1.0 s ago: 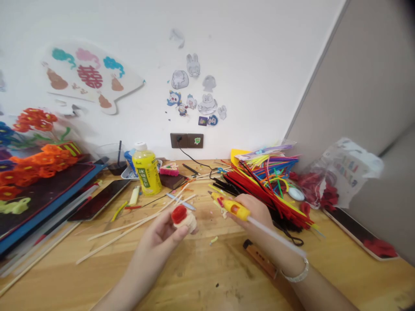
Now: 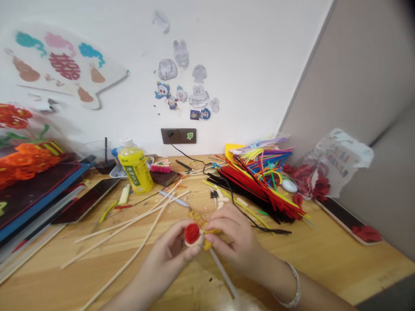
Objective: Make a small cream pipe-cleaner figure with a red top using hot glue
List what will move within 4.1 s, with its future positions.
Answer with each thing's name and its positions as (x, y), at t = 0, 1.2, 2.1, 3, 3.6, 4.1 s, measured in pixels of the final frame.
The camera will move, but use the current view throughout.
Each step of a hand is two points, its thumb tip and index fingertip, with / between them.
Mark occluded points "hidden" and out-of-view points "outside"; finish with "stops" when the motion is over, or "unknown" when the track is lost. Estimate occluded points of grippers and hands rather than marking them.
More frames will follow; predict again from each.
left hand: (204, 245)/(200, 230) (203, 248)/(200, 232) (203, 250)/(200, 237) (204, 253)/(198, 240) (203, 253)/(198, 241) (204, 251)/(196, 243)
right hand: (208, 235)/(204, 233) (210, 238)/(204, 242) (214, 245)/(203, 245) (212, 245)/(205, 242) (211, 247)/(204, 243) (210, 252)/(203, 243)

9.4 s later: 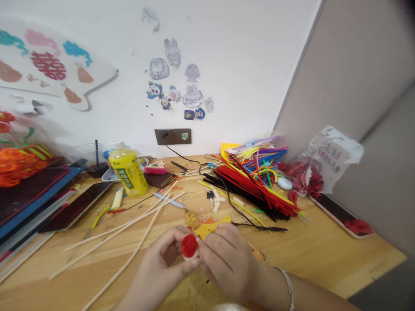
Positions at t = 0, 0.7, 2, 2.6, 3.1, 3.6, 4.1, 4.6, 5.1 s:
cream pipe-cleaner figure with red top: (190, 248) (190, 248) (190, 251) (187, 252) (183, 241) (183, 237) (184, 236) (187, 237) (190, 234)
left hand: (202, 256)/(192, 253) (201, 258)/(192, 254) (202, 262)/(195, 254) (201, 262)/(192, 249) (192, 249)/(185, 238) (194, 243)/(188, 232) (195, 243)/(190, 239) (197, 243)/(192, 235) (200, 246)/(195, 229)
right hand: (205, 256)/(198, 253) (205, 257)/(198, 251) (205, 261)/(198, 258) (209, 257)/(199, 249) (219, 233)/(216, 240) (200, 251)/(197, 250) (197, 247)/(191, 248) (199, 240)/(198, 250) (201, 236)/(201, 244)

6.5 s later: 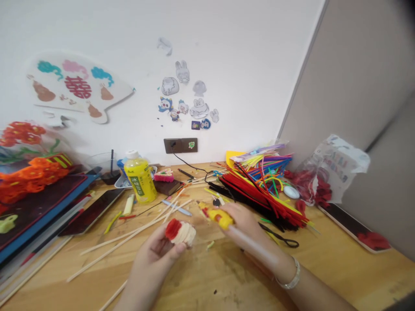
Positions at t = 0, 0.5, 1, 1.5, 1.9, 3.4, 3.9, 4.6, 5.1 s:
cream pipe-cleaner figure with red top: (181, 232) (180, 233) (179, 233) (180, 233) (180, 233) (192, 239) (195, 239) stops
yellow hot glue gun: (218, 217) (232, 223) (232, 224) (231, 224) (231, 224) (212, 227) stops
left hand: (187, 240)/(184, 227) (185, 238)/(184, 223) (185, 239)/(183, 222) (186, 238)/(185, 222) (186, 240)/(184, 224) (201, 249)/(198, 235) (205, 250)/(200, 235) stops
right hand: (219, 222)/(216, 215) (241, 234)/(230, 220) (240, 237)/(230, 220) (240, 237)/(231, 221) (242, 237)/(231, 219) (208, 253)/(204, 253) (212, 251)/(205, 249) (214, 254)/(207, 245) (214, 255)/(207, 246)

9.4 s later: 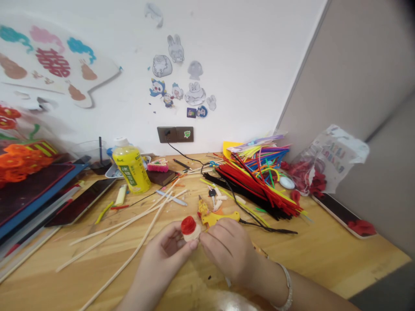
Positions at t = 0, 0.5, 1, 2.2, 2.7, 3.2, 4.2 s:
left hand: (200, 239)/(196, 229) (200, 241)/(196, 229) (199, 242)/(195, 231) (201, 243)/(197, 232) (202, 237)/(201, 226) (201, 235)/(203, 228) (197, 235)/(206, 230)
right hand: (205, 243)/(199, 239) (205, 239)/(202, 239) (205, 238)/(209, 247) (205, 239)/(209, 249) (209, 223)/(207, 230) (228, 193)/(235, 198) (204, 253)/(197, 208)

